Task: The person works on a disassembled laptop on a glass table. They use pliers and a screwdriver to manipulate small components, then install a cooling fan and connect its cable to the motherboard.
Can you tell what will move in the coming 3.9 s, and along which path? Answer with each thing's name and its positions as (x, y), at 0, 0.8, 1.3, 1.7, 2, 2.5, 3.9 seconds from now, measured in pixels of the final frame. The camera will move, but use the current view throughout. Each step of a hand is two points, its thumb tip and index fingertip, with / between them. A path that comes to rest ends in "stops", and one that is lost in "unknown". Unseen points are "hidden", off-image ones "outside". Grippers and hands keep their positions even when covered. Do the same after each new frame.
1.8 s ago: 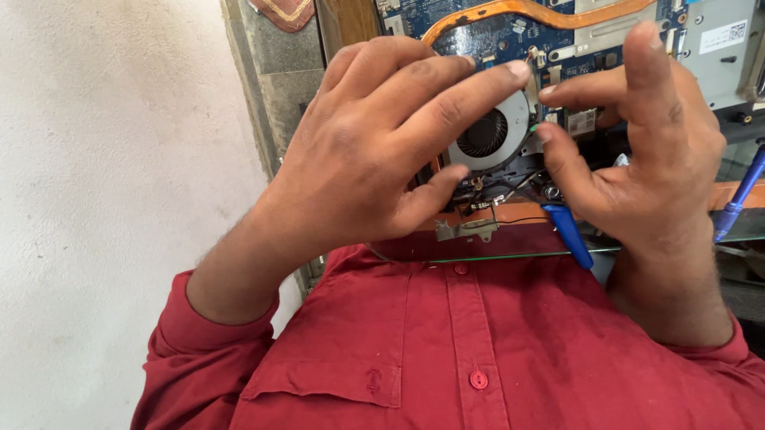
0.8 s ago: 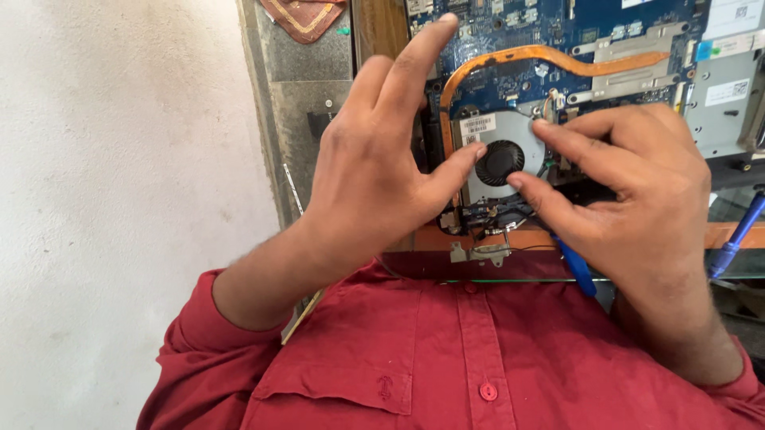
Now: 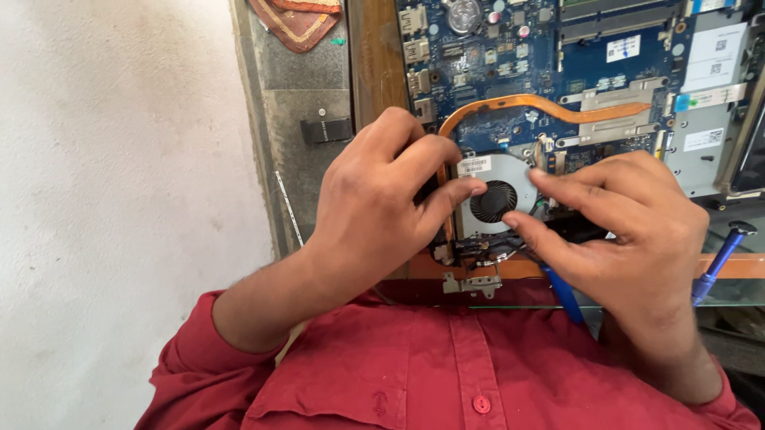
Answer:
left hand: (477, 188)/(446, 162) (472, 184)/(449, 156) (467, 200)/(446, 155) (460, 215)/(450, 158) (461, 214)/(452, 161) (461, 213)/(441, 155) (456, 227)/(443, 151)
right hand: (518, 215)/(540, 170) (515, 206)/(533, 172) (514, 206)/(532, 173) (517, 205)/(538, 171) (515, 208)/(533, 176) (502, 209)/(518, 158) (503, 223)/(519, 153)

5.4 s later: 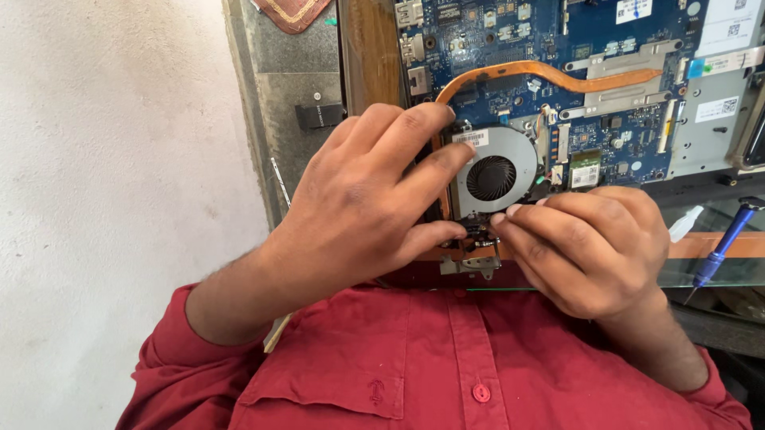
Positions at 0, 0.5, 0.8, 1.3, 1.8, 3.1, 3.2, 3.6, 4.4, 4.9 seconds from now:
silver laptop cooling fan: (494, 172) (496, 175) (496, 174) (498, 174) (496, 171) (499, 158) (499, 158) (501, 159) (499, 162) (500, 167)
left hand: (452, 238)/(462, 151) (458, 236)/(468, 150) (464, 234)/(475, 150) (476, 236)/(492, 143) (479, 227)/(516, 137) (475, 186)/(450, 115) (476, 192)/(452, 112) (470, 207)/(454, 113) (478, 234)/(484, 148) (454, 231)/(480, 152)
right hand: (502, 228)/(499, 216) (521, 229)/(514, 215) (521, 232)/(515, 217) (519, 231)/(516, 215) (515, 218)/(516, 208) (548, 175)/(553, 157) (547, 176)/(554, 156) (546, 175)/(556, 155) (519, 207)/(558, 152) (531, 195)/(553, 151)

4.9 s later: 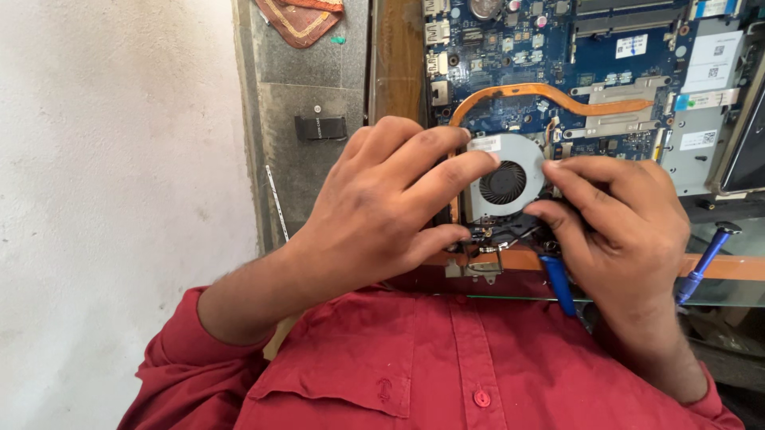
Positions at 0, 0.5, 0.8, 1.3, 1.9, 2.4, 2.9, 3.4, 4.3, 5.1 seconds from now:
silver laptop cooling fan: (504, 177) (506, 181) (514, 171) (510, 176) (506, 174) (516, 184) (514, 180) (503, 189) (494, 189) (623, 140)
left hand: (457, 235)/(490, 159) (460, 239)/(495, 171) (473, 250)/(466, 220) (465, 252)/(481, 231) (466, 264)/(461, 235) (468, 256)/(451, 220) (448, 254)/(463, 214) (442, 252)/(450, 227) (453, 242)/(452, 208) (462, 238)/(449, 205)
right hand: (529, 206)/(552, 166) (527, 210)/(545, 176) (532, 202)/(550, 174) (528, 208)/(545, 179) (498, 217)/(524, 147) (505, 230)/(547, 156) (500, 226)/(546, 156) (495, 229)/(530, 162) (497, 226)/(498, 170) (580, 206)/(671, 135)

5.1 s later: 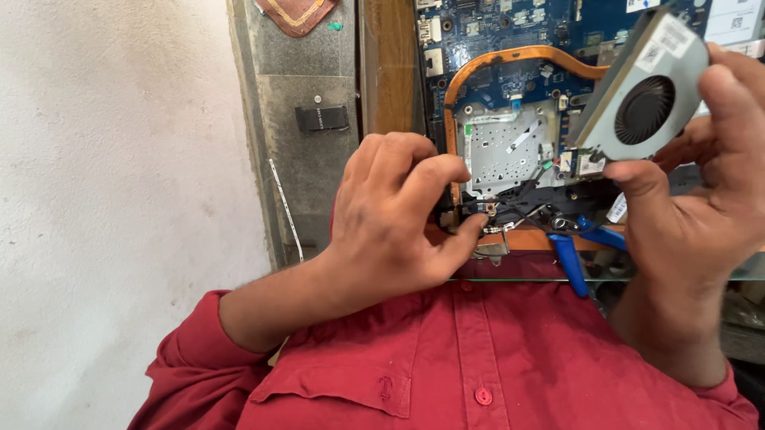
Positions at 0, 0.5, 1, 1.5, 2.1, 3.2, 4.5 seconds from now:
silver laptop cooling fan: (643, 96) (611, 119) (610, 117) (600, 120) (573, 140) (514, 155) (526, 142)
left hand: (468, 213)/(453, 176) (472, 191)/(458, 162) (493, 199)/(486, 189) (487, 186)/(481, 176) (478, 193)/(463, 188) (468, 205)/(462, 197) (486, 212)/(478, 197)
right hand: (596, 172)/(699, 86) (575, 184)/(678, 111) (574, 184)/(672, 105) (567, 185)/(668, 108) (545, 206)/(632, 111) (511, 206)/(524, 148) (524, 187)/(551, 121)

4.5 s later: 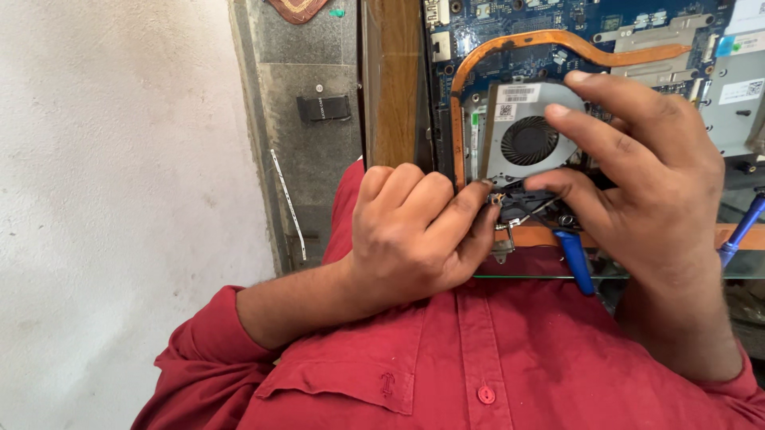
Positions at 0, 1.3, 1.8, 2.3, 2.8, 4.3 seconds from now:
silver laptop cooling fan: (532, 134) (633, 76) (594, 78) (560, 124) (515, 153) (516, 146)
black cable with white connector: (516, 183) (535, 182) (511, 224) (487, 267) (479, 255) (532, 231)
left hand: (488, 206)/(480, 190) (535, 206)/(516, 180) (531, 176)/(528, 160) (493, 273)/(510, 264) (480, 303)/(478, 265) (498, 195)/(509, 92)
right hand: (528, 181)/(559, 112) (603, 155)/(744, 74) (567, 147)/(701, 63) (536, 187)/(651, 96) (515, 196)/(548, 125) (551, 178)/(737, 28)

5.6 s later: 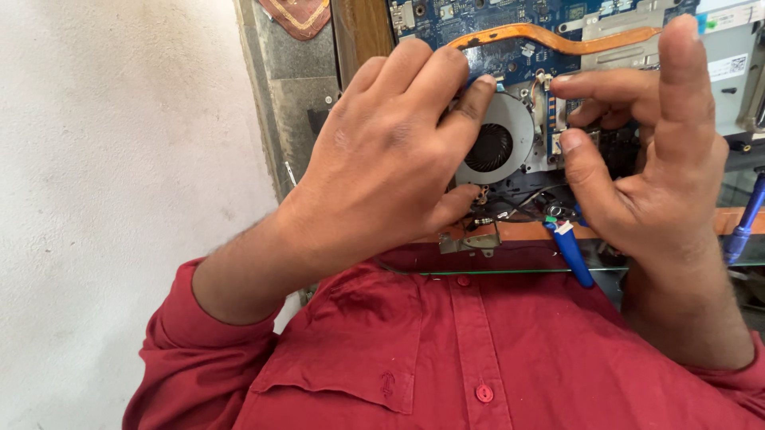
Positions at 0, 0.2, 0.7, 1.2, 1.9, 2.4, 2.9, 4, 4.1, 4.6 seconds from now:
silver laptop cooling fan: (491, 141) (494, 143) (493, 147) (495, 143) (496, 136) (500, 126) (499, 120) stops
left hand: (462, 186)/(480, 76) (456, 174)/(514, 73) (468, 194)/(534, 86) (464, 178)/(495, 92) (457, 172)/(494, 70) (455, 152)/(492, 60) (458, 129)/(408, 46) (465, 140)/(455, 70) (463, 142)/(457, 70) (464, 142)/(454, 76)
right hand: (573, 136)/(686, 40) (569, 137)/(681, 41) (562, 138)/(670, 41) (585, 129)/(710, 38) (516, 164)/(582, 71) (507, 178)/(571, 55) (511, 172)/(580, 32) (511, 171)/(570, 35) (515, 171)/(569, 39) (515, 176)/(560, 47)

